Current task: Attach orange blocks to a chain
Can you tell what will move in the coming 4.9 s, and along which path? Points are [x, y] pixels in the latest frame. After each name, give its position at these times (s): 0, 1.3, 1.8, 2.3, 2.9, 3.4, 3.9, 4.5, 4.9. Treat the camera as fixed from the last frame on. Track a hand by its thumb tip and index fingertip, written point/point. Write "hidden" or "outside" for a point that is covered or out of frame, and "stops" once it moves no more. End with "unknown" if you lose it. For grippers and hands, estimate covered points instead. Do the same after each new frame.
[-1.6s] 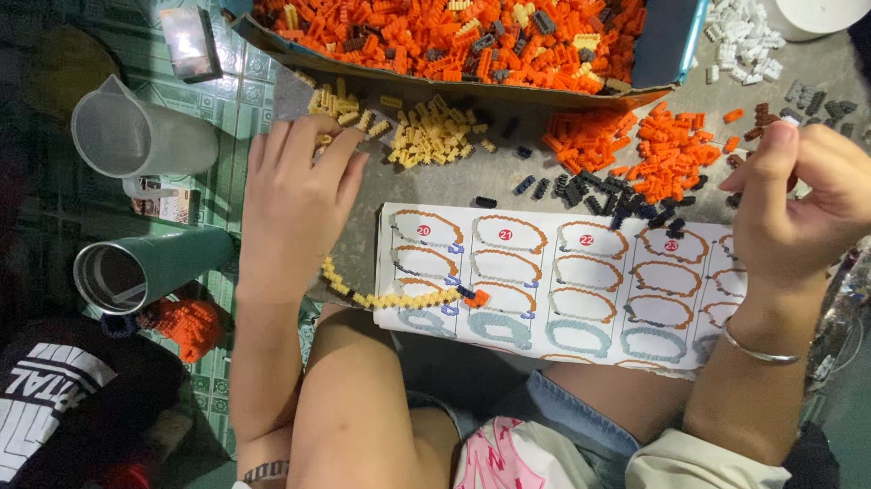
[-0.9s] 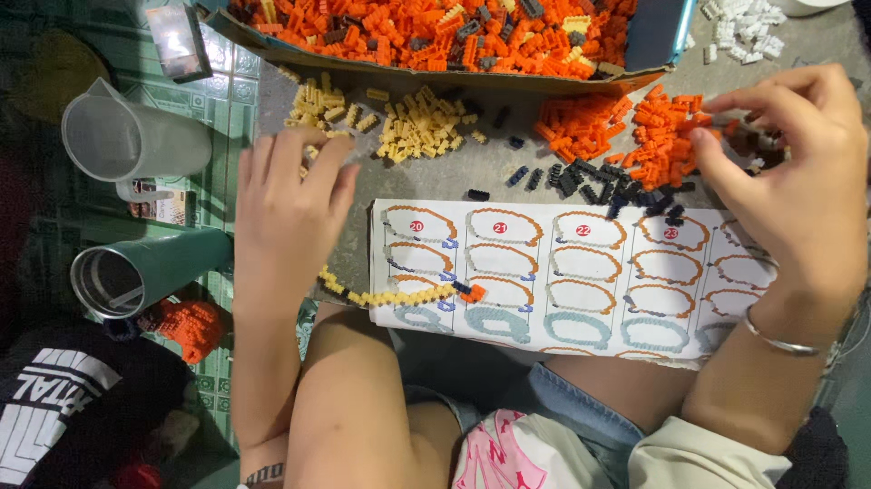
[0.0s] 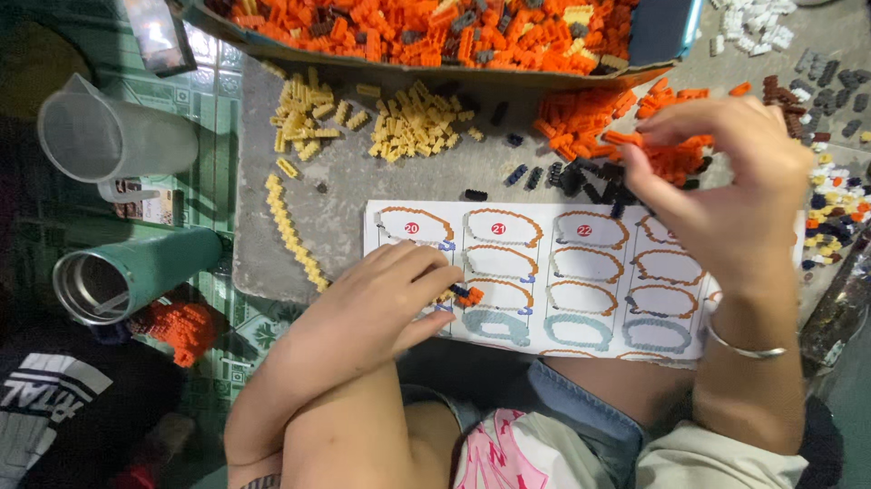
small orange block: [622, 139] [486, 297] [471, 300] [470, 300] [468, 299] [469, 307] [469, 302] [469, 297] hidden
left hand: [449, 319]/[453, 284] [461, 311]/[444, 297] [458, 310]/[442, 292] [456, 311]/[440, 293] [458, 310]/[439, 294] [458, 309]/[437, 294] [456, 302]/[442, 295] [459, 312]/[445, 294] [459, 308]/[472, 291]
right hand: [630, 138]/[652, 144] [503, 308]/[475, 285] [490, 312]/[463, 290] [489, 310]/[465, 288] [486, 308]/[464, 290] [502, 317]/[471, 297] [499, 324]/[492, 329] [509, 319]/[503, 296] [574, 321]/[575, 319]

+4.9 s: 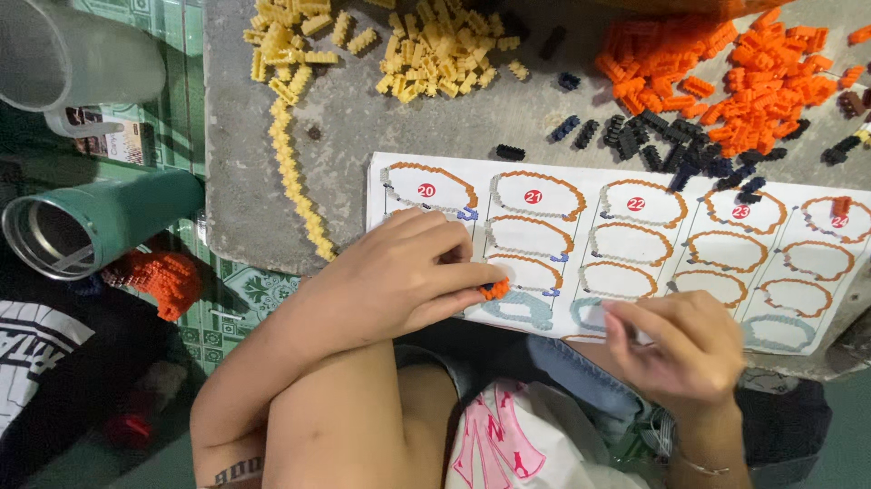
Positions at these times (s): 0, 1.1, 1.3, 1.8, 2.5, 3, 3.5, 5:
yellow block chain with black and orange end: [321, 243] [324, 244] [325, 246] [322, 249] [317, 260] [316, 259] [314, 261] [309, 259]
right hand: [608, 311]/[611, 308] [510, 300]/[504, 289] [514, 305]/[518, 284] [593, 316]/[583, 310] [595, 256]/[576, 234] [597, 255]/[580, 229] [604, 266]/[599, 237] [566, 304]/[565, 283]

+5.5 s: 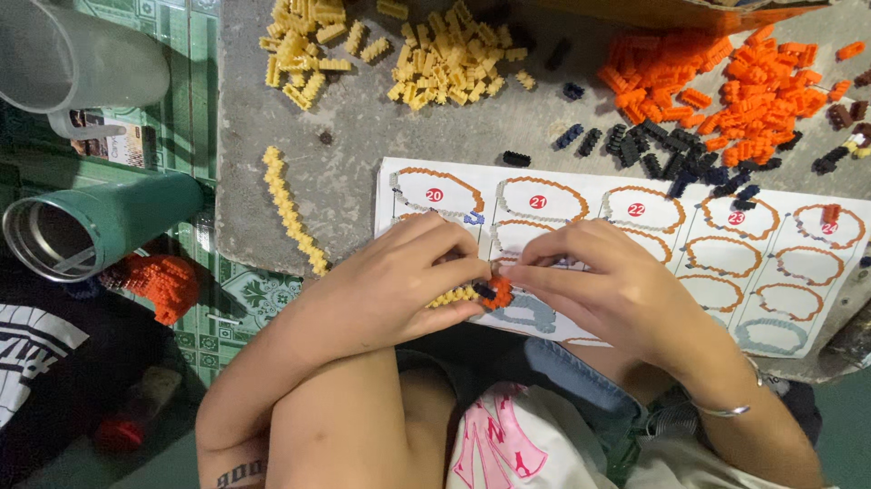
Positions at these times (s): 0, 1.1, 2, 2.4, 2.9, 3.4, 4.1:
right hand: [524, 288]/[507, 271] [503, 287]/[505, 268] [498, 315]/[497, 277] [505, 320]/[495, 283] [693, 292]/[684, 289] [628, 295]/[619, 291] [637, 282]/[628, 286]

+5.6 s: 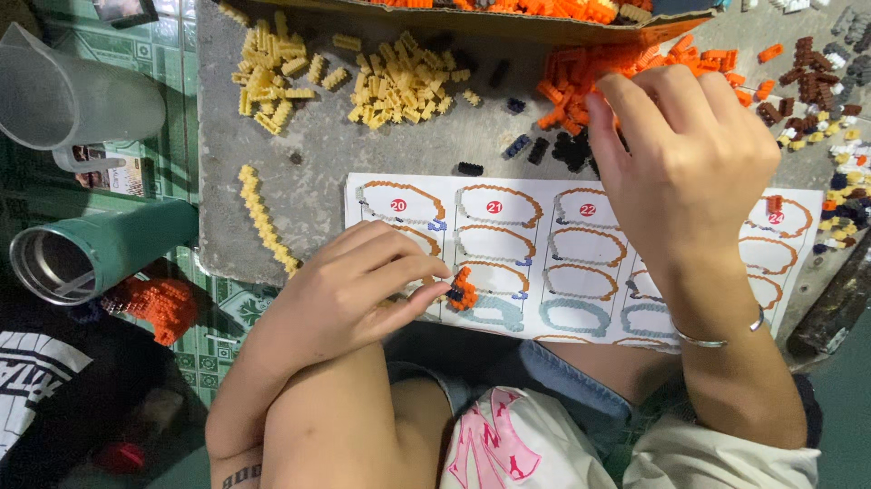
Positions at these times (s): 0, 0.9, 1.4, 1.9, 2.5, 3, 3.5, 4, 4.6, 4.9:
yellow block chain with black and orange end: [288, 262] [299, 269] [299, 269] [301, 266] [284, 249] [298, 261] [299, 259] [295, 255] [287, 244] [291, 250]
small orange block: hidden hidden [465, 322] [453, 291] [439, 257] [464, 267] stops
left hand: [446, 288]/[440, 275] [457, 293]/[462, 254] [461, 337]/[483, 311] [452, 279]/[459, 255] [431, 277]/[448, 248] [452, 281]/[470, 254] [458, 273]/[471, 254] [460, 274]/[472, 257] [468, 276]/[450, 278] [461, 266]/[449, 269]
right hand: [602, 83]/[611, 88] [582, 207]/[587, 205] [477, 329]/[485, 319] [466, 304]/[482, 288] [458, 308]/[484, 283] [460, 303]/[480, 286] stops

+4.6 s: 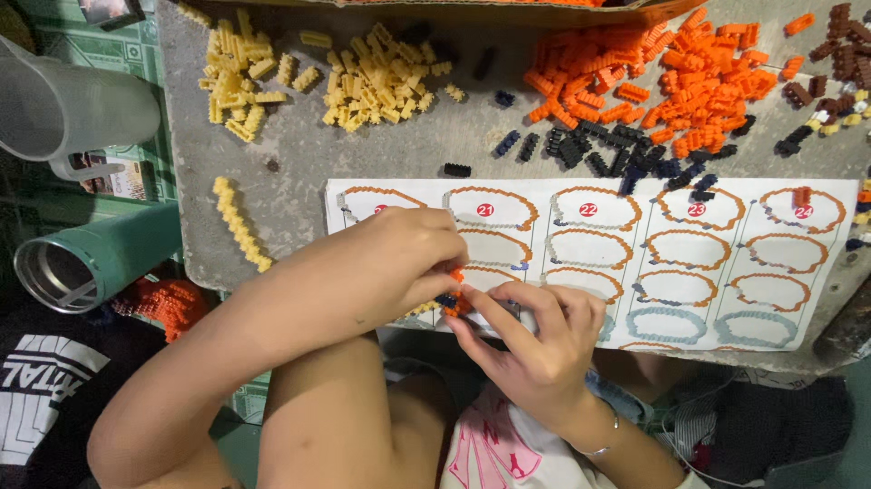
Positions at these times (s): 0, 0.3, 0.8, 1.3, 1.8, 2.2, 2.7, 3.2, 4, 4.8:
yellow block chain with black and orange end: [261, 259] [266, 265] [269, 274] [274, 278] [274, 279] [274, 281] stops
small orange block: hidden hidden hidden hidden hidden hidden hidden hidden [709, 138] [522, 266]
left hand: [458, 283]/[439, 285] [451, 272]/[438, 276] [441, 262]/[453, 250] [433, 279]/[448, 251] [439, 296]/[457, 256] [446, 299]/[447, 256] [450, 293]/[445, 253] [449, 277]/[447, 254] [453, 290]/[445, 262] [454, 295]/[444, 271]
right hand: [452, 308]/[471, 293] [453, 305]/[470, 291] [495, 323]/[509, 283] [557, 264]/[539, 249] [558, 263]/[529, 239] [557, 263]/[533, 238] [563, 261]/[529, 237] [559, 263]/[534, 232] [706, 147]/[727, 134] [523, 280]/[532, 269]

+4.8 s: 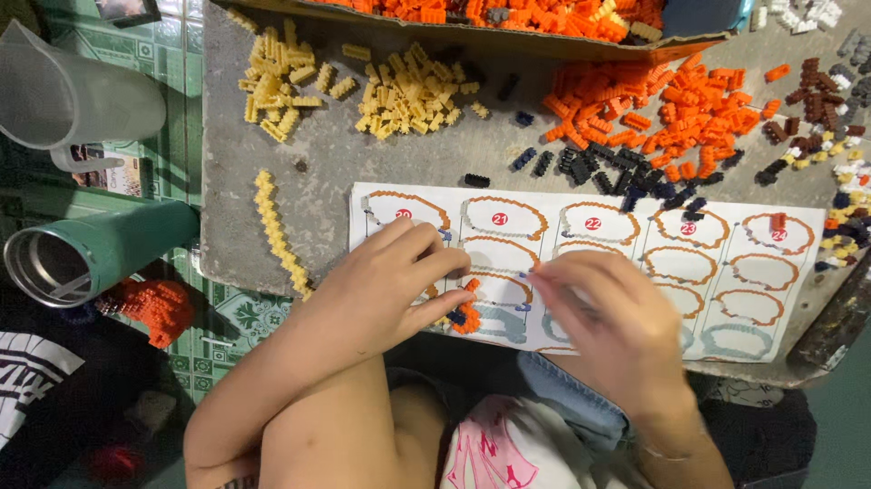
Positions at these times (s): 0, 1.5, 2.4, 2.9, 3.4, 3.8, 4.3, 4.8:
small orange block: [535, 270] [468, 292] [473, 287] stops
small orange block: hidden hidden [678, 169] [698, 172] hidden hidden hidden hidden
left hand: [469, 296]/[460, 272] [469, 309]/[448, 294] [467, 307]/[449, 297] [468, 307]/[452, 294] [472, 309]/[450, 295] [468, 301]/[449, 296] [468, 290]/[445, 292] [472, 285]/[447, 286]
right hand: [535, 283]/[544, 273] [487, 300]/[470, 281] [682, 163]/[702, 159] [680, 170]/[691, 162] [577, 282]/[579, 263] [527, 333]/[520, 284] [540, 303]/[526, 285] [539, 293]/[527, 283]

